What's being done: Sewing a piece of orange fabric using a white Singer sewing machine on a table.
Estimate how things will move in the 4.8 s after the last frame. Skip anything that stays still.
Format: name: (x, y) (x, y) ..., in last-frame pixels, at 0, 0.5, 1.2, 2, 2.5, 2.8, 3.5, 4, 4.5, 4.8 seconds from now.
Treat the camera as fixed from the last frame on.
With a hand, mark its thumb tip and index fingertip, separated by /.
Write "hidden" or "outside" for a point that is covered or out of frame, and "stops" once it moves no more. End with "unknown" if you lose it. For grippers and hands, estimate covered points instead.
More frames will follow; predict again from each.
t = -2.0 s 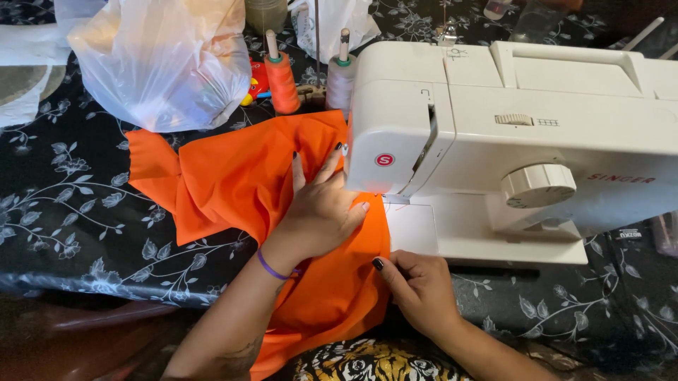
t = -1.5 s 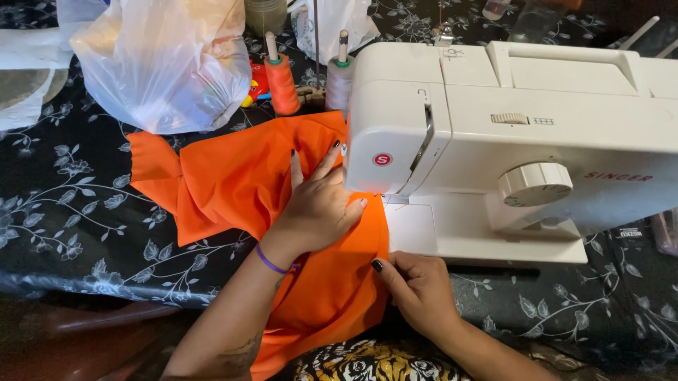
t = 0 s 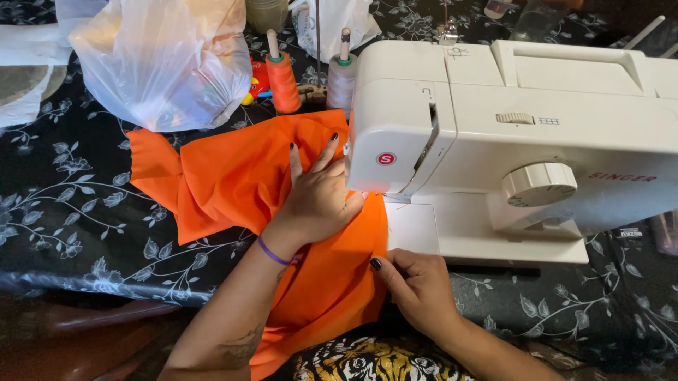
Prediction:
left hand: (360, 193)/(357, 166) (365, 204)/(354, 199) (365, 199)/(344, 193) (365, 197)/(346, 185) (365, 195)/(349, 180) (360, 193)/(359, 160) (367, 207)/(349, 211) (370, 207)/(345, 212) (369, 203)/(347, 204) (369, 201)/(349, 176)
right hand: (378, 260)/(385, 285) (376, 260)/(387, 287) (376, 259)/(384, 286) (373, 261)/(378, 283) (373, 260)/(382, 283) (379, 259)/(382, 274) stops

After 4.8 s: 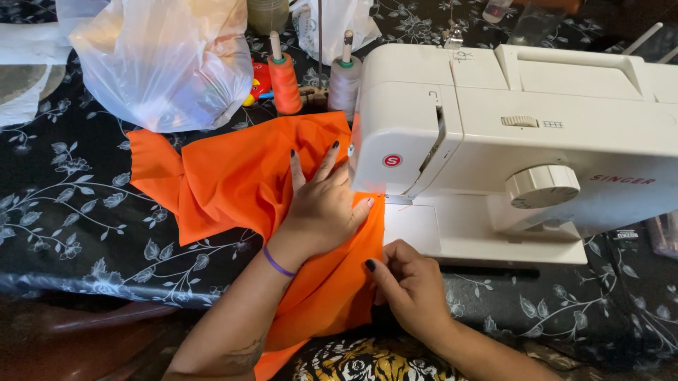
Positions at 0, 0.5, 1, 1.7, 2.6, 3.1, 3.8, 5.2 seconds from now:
left hand: (370, 203)/(350, 178) (368, 200)/(350, 175) (365, 196)/(355, 167) (356, 191)/(357, 155) (368, 202)/(358, 178) (365, 199)/(352, 177) (362, 194)/(364, 163) (357, 191)/(350, 159)
right hand: (370, 261)/(379, 276) (369, 266)/(377, 270) (370, 277)/(370, 271) (377, 275)/(381, 289) (380, 270)/(383, 284) (381, 267)/(381, 279) (380, 265)/(379, 274) (379, 263)/(379, 272)

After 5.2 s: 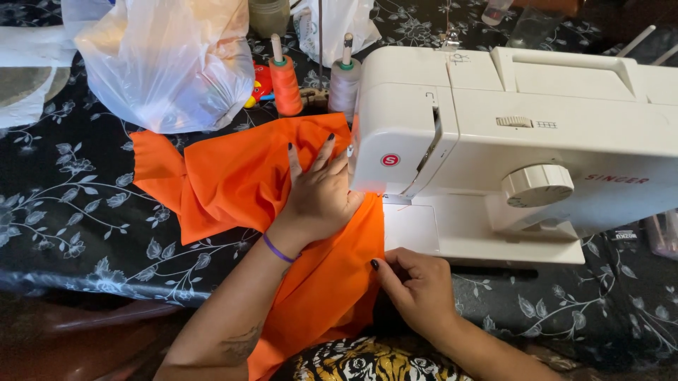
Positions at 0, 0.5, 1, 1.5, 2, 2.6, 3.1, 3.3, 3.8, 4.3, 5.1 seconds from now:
orange fabric: (273, 207) (271, 216) (317, 228) (291, 236) (280, 224) (288, 211) (287, 213) (288, 217) stops
left hand: (356, 191)/(350, 159) (343, 212)/(343, 185) (313, 224)/(300, 202) (286, 163)/(280, 149) (370, 195)/(369, 194) (375, 208)/(375, 193) (379, 199)/(380, 187) (379, 203)/(374, 180) (381, 203)/(379, 189) stops
right hand: (378, 262)/(378, 270) (372, 282)/(376, 296) (411, 271)/(414, 293) (406, 276)/(424, 302) (407, 278)/(410, 280) (403, 282)/(407, 282) (402, 284)/(405, 286) (402, 284)/(404, 284) (403, 282)/(404, 286) (403, 282)/(403, 284) (402, 283)/(398, 282)

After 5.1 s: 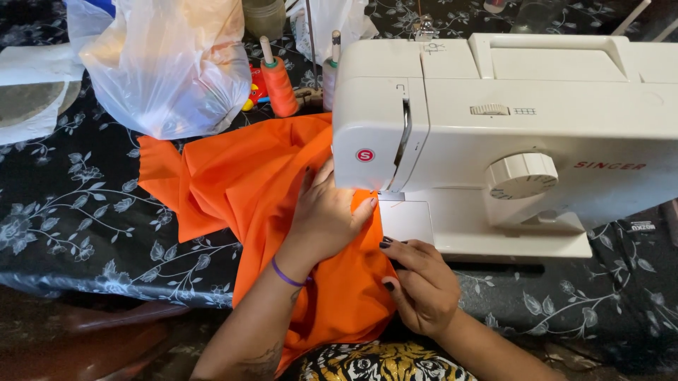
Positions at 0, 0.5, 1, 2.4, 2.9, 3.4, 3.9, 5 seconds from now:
orange fabric: (280, 220) (278, 220) (276, 221) (273, 228) (274, 225) (274, 224) (272, 232) (270, 232)
left hand: (373, 200)/(374, 183) (373, 201)/(362, 164) (370, 200)/(364, 191) (377, 207)/(362, 184) (376, 210)/(356, 206) (376, 210)/(365, 195) (376, 208)/(371, 190) (376, 217)/(367, 191)
right hand: (392, 281)/(389, 280) (381, 276)/(385, 281) (378, 276)/(383, 281) (430, 183)/(433, 182) (610, 239)/(608, 228) outside outside outside

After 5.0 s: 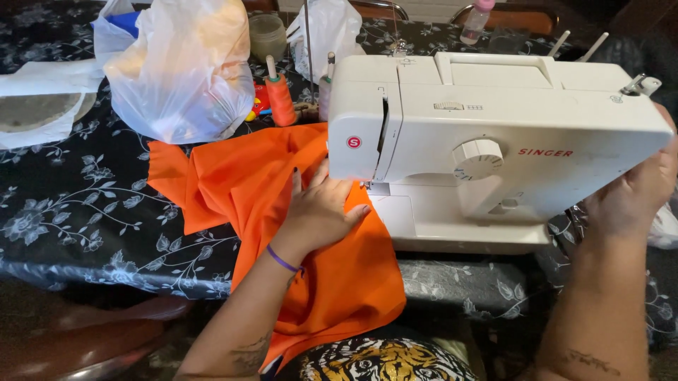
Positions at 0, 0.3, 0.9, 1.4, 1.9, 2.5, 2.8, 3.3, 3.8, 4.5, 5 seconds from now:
orange fabric: (273, 220) (272, 221) (271, 218) (263, 211) (263, 210) (269, 214) (278, 221) (268, 223) (277, 222) (275, 220) (259, 217)
left hand: (367, 206)/(360, 186) (367, 211)/(353, 183) (369, 214)/(344, 204) (371, 214)/(359, 165) (373, 218)/(359, 170) (366, 217)/(351, 164) (378, 241)/(366, 208) (349, 215)/(340, 216) (365, 221)/(357, 223) (354, 217)/(351, 218) (332, 213)/(330, 214)
right hand: (640, 130)/(642, 104) (620, 143)/(654, 124) (669, 141)/(653, 116) (416, 171)/(398, 185) (405, 149)/(389, 153) (404, 159)/(396, 164) (405, 164)/(399, 168) (411, 167)/(404, 166) (410, 170)/(403, 174) (625, 177)/(641, 164) (673, 109)/(660, 113)

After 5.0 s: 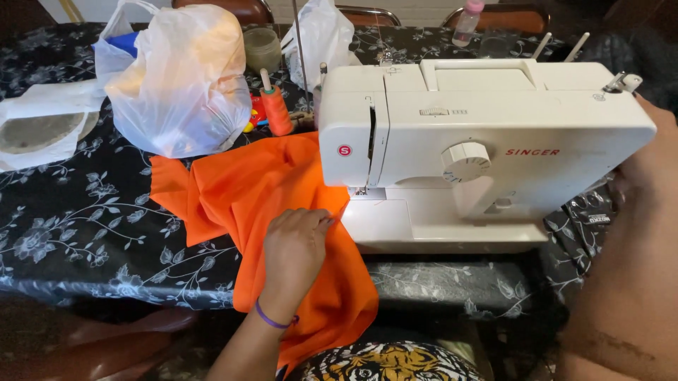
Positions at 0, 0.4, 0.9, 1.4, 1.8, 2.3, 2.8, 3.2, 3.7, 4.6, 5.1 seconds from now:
orange fabric: (257, 224) (257, 218) (260, 229) (261, 237) (258, 235) (247, 200) (243, 243) (242, 241) (268, 220) (218, 220) (265, 239)
left hand: (329, 218)/(326, 219) (314, 229)/(318, 227) (315, 254)/(317, 254) (295, 277)/(295, 274) (309, 277)/(308, 287) (309, 221)/(306, 216) (288, 210)/(300, 190) (281, 192)/(291, 183) (318, 140)/(321, 132) (289, 199)/(293, 180) (361, 277)/(364, 257)
right hand: (659, 101)/(648, 106) (616, 129)/(637, 110) (615, 122)/(626, 98) (621, 130)/(620, 103) (409, 235)/(414, 224) (343, 215)/(332, 211) (345, 201)/(333, 198) (344, 206)/(329, 202) (351, 197)/(339, 190) (338, 244)/(324, 241) (367, 241)/(362, 250)

